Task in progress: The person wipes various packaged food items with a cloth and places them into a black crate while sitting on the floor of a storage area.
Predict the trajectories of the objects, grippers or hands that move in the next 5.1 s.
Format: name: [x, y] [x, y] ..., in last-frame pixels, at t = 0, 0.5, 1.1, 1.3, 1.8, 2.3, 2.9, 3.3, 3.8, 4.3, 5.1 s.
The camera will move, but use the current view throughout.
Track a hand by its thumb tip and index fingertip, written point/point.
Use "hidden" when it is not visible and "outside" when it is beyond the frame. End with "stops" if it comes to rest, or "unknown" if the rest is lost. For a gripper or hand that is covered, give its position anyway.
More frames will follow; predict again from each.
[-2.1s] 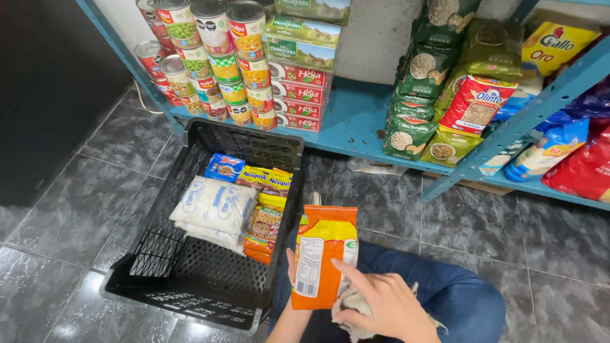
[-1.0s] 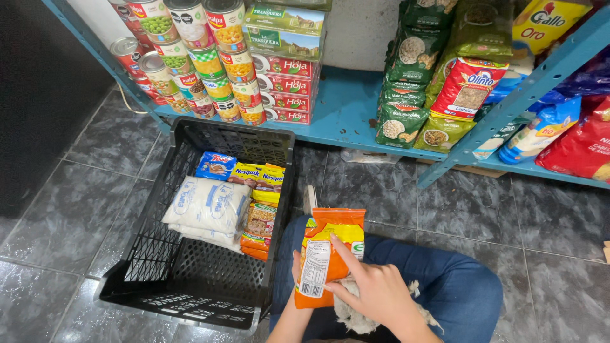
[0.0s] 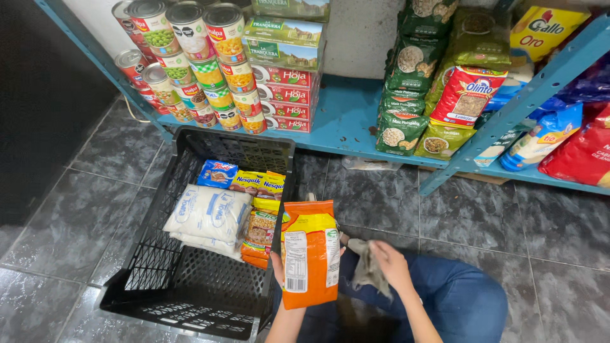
orange Elio popcorn bag: [310, 253] [366, 251] [384, 267] [390, 254] [384, 231] [325, 224] [316, 229] [315, 231] [314, 237] [314, 235] [318, 229]
left hand: [272, 258]/[314, 228] [364, 263]/[361, 234] [379, 231]/[373, 240] [387, 233]/[371, 249] [367, 210]/[362, 224] [311, 224]/[315, 222] [310, 228]/[303, 224] [305, 223]/[307, 220] [314, 237]/[317, 236] [312, 232]/[309, 222] [309, 224]/[302, 239]
right hand: [372, 251]/[371, 245] [365, 272]/[367, 244] [398, 290]/[378, 263] [398, 275]/[394, 245] [396, 212]/[388, 220] [337, 216]/[329, 218] [328, 222]/[326, 214] [323, 227]/[326, 218] [319, 233]/[316, 229] [316, 226]/[316, 228] [306, 215]/[311, 215]

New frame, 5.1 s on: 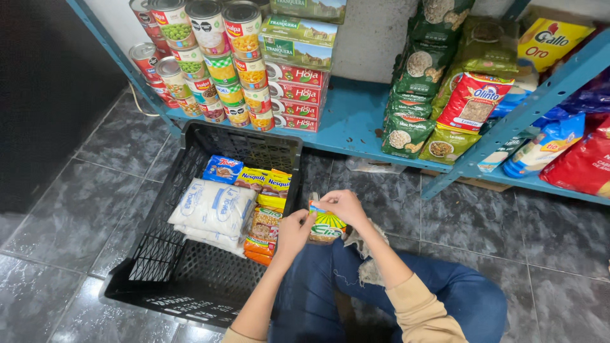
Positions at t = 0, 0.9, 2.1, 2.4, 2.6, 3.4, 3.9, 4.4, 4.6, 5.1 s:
orange Elio popcorn bag: [326, 225] [329, 224] [415, 127] [425, 86] [433, 81] [430, 83] stops
grey cleaning cloth: [370, 255] [370, 255] [370, 255] [370, 255] [381, 244] [380, 237] [379, 235] [378, 247] [378, 251] [379, 254]
left hand: [317, 219]/[309, 234] [333, 244]/[322, 214] [436, 137]/[410, 104] [450, 86]/[430, 64] [458, 78]/[443, 58] [436, 113]/[468, 66] [430, 117]/[472, 71] [318, 166]/[318, 163] [260, 239]/[260, 239] [273, 239]/[251, 240]
right hand: [314, 210]/[319, 211] [325, 237]/[331, 214] [422, 205]/[430, 188] [405, 224]/[402, 219] [391, 231]/[386, 226] [387, 231]/[382, 227] [384, 232]/[380, 228] [377, 245]/[381, 224] [375, 248]/[380, 224] [397, 243]/[389, 238]

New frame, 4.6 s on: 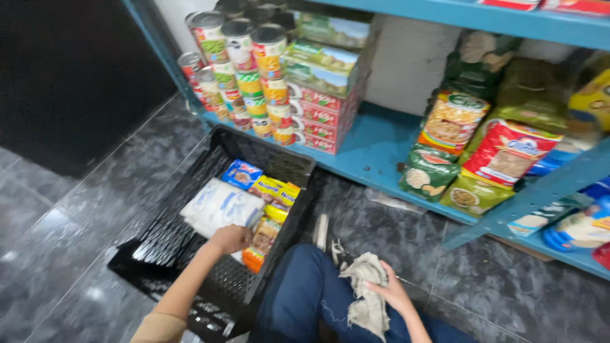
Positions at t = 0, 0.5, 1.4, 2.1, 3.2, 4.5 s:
orange Elio popcorn bag: [262, 241] [262, 238] [259, 215] [342, 267] [331, 293] [337, 286]
grey cleaning cloth: [367, 292] [368, 296] [362, 318] [337, 299] [333, 340] [340, 341]
left hand: [249, 248]/[250, 247] [266, 250]/[247, 245] [258, 237]/[244, 234] [319, 314]/[317, 271] [325, 258]/[324, 268] [305, 289]/[333, 262]
right hand: [365, 287]/[379, 263] [389, 289]/[383, 281] [373, 318]/[374, 316] [315, 320]/[332, 300] [343, 310]/[350, 289] [349, 307]/[353, 288]

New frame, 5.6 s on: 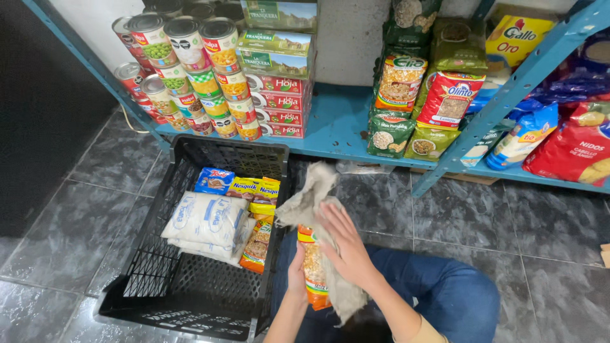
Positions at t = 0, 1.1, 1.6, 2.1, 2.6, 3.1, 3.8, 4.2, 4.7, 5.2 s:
orange Elio popcorn bag: [315, 262] [305, 250] [332, 236] [331, 229] [327, 238] [300, 239] [299, 246] [301, 251] [309, 242] [294, 233]
grey cleaning cloth: [322, 229] [327, 231] [348, 283] [353, 282] [349, 271] [326, 273] [320, 245] [320, 235] [317, 271] [312, 259]
left hand: [301, 249]/[323, 237] [284, 244]/[305, 227] [303, 229]/[289, 200] [354, 254]/[350, 221] [330, 255]/[315, 219] [268, 241]/[306, 212] [276, 254]/[308, 226] [278, 255]/[308, 230] [300, 262]/[314, 257] [299, 235]/[310, 231]
right hand: [321, 246]/[315, 217] [330, 238]/[334, 211] [352, 271]/[343, 257] [364, 260]/[345, 250] [359, 273]/[341, 266] [339, 280]/[338, 257] [306, 245]/[297, 215] [299, 256]/[296, 234] [294, 315]/[284, 309] [312, 270]/[308, 251]

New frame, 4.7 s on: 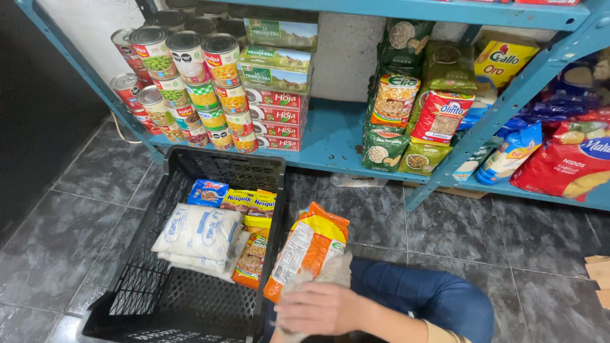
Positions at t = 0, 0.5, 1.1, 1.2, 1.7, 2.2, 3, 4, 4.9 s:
orange Elio popcorn bag: [307, 253] [292, 244] [307, 261] [314, 264] [317, 269] [319, 270] [321, 270] [352, 267] [376, 273]
grey cleaning cloth: [319, 284] [313, 270] [343, 313] [350, 310] [354, 316] [352, 317] [345, 313] [375, 300] [375, 300]
left hand: [298, 274]/[312, 269] [296, 247]/[308, 242] [299, 265]/[313, 254] [289, 271]/[316, 245] [296, 269]/[319, 249] [293, 276]/[326, 250] [301, 270]/[326, 254] [358, 282]/[352, 242] [365, 228]/[369, 236]
right hand: [296, 330]/[285, 324] [313, 282]/[309, 263] [321, 302]/[323, 263] [316, 299]/[324, 257] [311, 300]/[323, 254] [312, 300]/[325, 253] [322, 299]/[332, 255] [370, 289]/[361, 267] [396, 296]/[370, 271]

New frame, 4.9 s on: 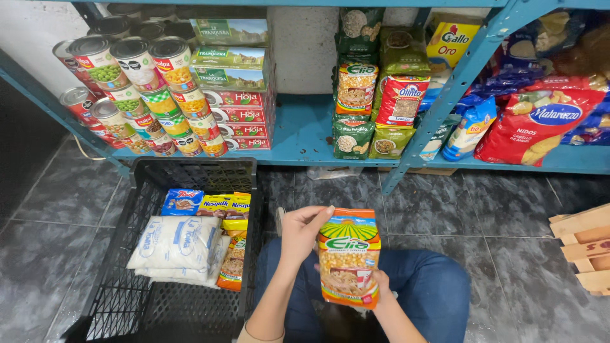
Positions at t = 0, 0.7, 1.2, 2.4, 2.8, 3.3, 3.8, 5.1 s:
orange Elio popcorn bag: [349, 258] [304, 232] [286, 228] [279, 248] [280, 249] [282, 249] [306, 248] [371, 94]
left hand: [331, 215]/[336, 222] [290, 212]/[293, 204] [272, 227]/[277, 234] [264, 252]/[268, 236] [266, 241]/[269, 235] [292, 266]/[260, 232] [312, 266]/[287, 236] [375, 98]/[358, 75]
right hand: [372, 277]/[346, 257] [316, 216]/[314, 223] [300, 219]/[299, 225] [289, 278]/[283, 243] [289, 281]/[286, 240] [281, 276]/[289, 238] [309, 257]/[318, 218] [350, 242]/[349, 235]

